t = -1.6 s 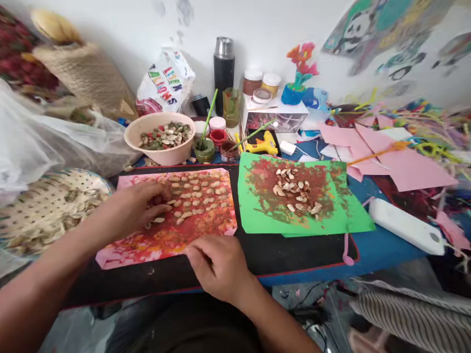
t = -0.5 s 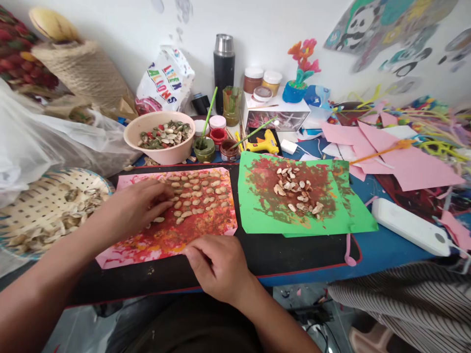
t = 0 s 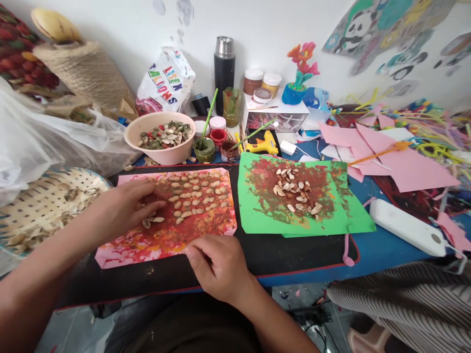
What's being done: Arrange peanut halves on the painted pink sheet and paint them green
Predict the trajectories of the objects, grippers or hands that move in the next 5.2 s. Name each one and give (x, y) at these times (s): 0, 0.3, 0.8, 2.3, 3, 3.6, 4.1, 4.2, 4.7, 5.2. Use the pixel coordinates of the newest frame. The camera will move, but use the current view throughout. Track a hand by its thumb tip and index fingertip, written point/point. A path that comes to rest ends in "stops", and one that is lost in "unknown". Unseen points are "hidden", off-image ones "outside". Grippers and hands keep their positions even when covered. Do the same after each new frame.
left hand: (164, 203)/(162, 205) (161, 223)/(155, 229) (168, 192)/(160, 199) (157, 210)/(154, 213) (165, 193)/(161, 193) (146, 198)/(145, 197) (148, 197)/(157, 195) (149, 198)/(153, 196) (152, 199)/(149, 199) (163, 196)/(164, 195)

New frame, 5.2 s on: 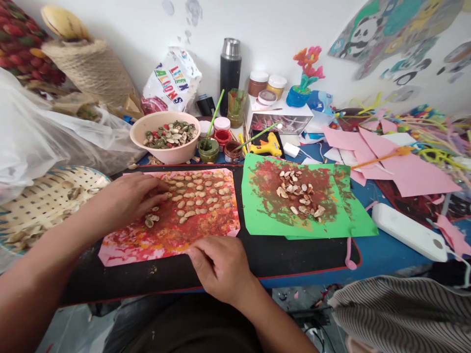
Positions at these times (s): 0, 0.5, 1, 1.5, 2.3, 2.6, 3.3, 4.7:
long peanut shell half: (152, 203) (153, 200) (155, 198) stops
left hand: (166, 195)/(166, 194) (149, 207)/(155, 206) (158, 201)/(154, 197) (154, 196)/(151, 198) (145, 212)/(153, 212) (151, 215)/(157, 217) (163, 200)/(163, 200) unknown

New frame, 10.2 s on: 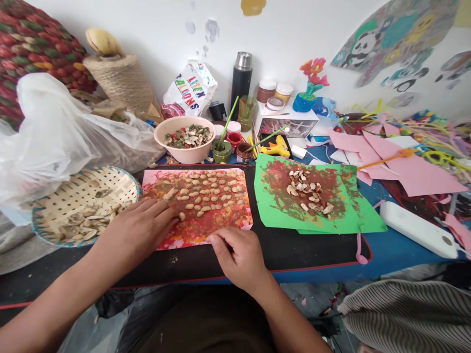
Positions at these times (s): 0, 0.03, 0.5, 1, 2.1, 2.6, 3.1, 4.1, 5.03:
left hand: (176, 219)/(181, 216) (176, 220)/(180, 217) (190, 214)/(186, 216) (173, 217)/(170, 222) (184, 205)/(178, 208) (165, 212)/(161, 214) (173, 212)/(174, 215) (158, 206)/(158, 208) (179, 220)/(181, 224)

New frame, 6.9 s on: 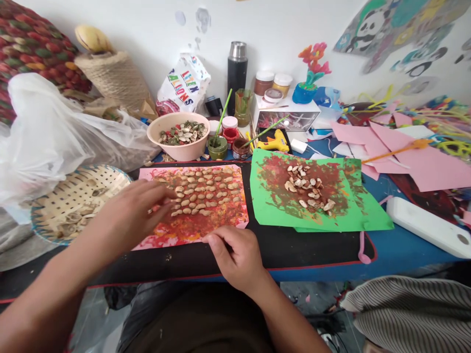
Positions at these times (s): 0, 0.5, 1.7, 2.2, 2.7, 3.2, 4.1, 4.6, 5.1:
tan peanut shell half: hidden (153, 204) hidden (237, 207) stops
left hand: (174, 203)/(175, 203) (151, 202)/(145, 207) (218, 218)/(216, 224) (223, 209)/(219, 210) (140, 212)/(141, 222) (159, 199)/(158, 207) (186, 208)/(181, 209) (203, 206)/(203, 205) (147, 220)/(148, 221)

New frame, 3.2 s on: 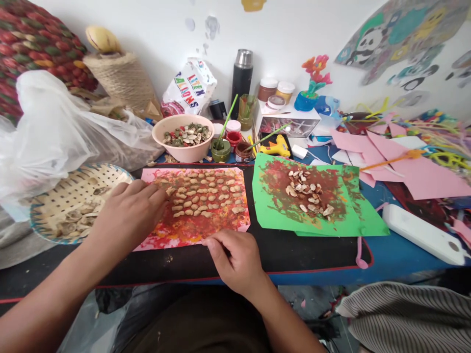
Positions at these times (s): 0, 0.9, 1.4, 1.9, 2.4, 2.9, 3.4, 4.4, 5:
small peanut shell half: hidden hidden hidden hidden hidden hidden (225, 220) (235, 221) (235, 221)
left hand: (161, 199)/(159, 207) (189, 209)/(183, 210) (205, 207)/(205, 207) (148, 221)/(148, 222) (201, 223)/(200, 230) (215, 220)/(212, 222) (219, 223)/(220, 227) (135, 218)/(142, 223) (148, 222)/(146, 224)

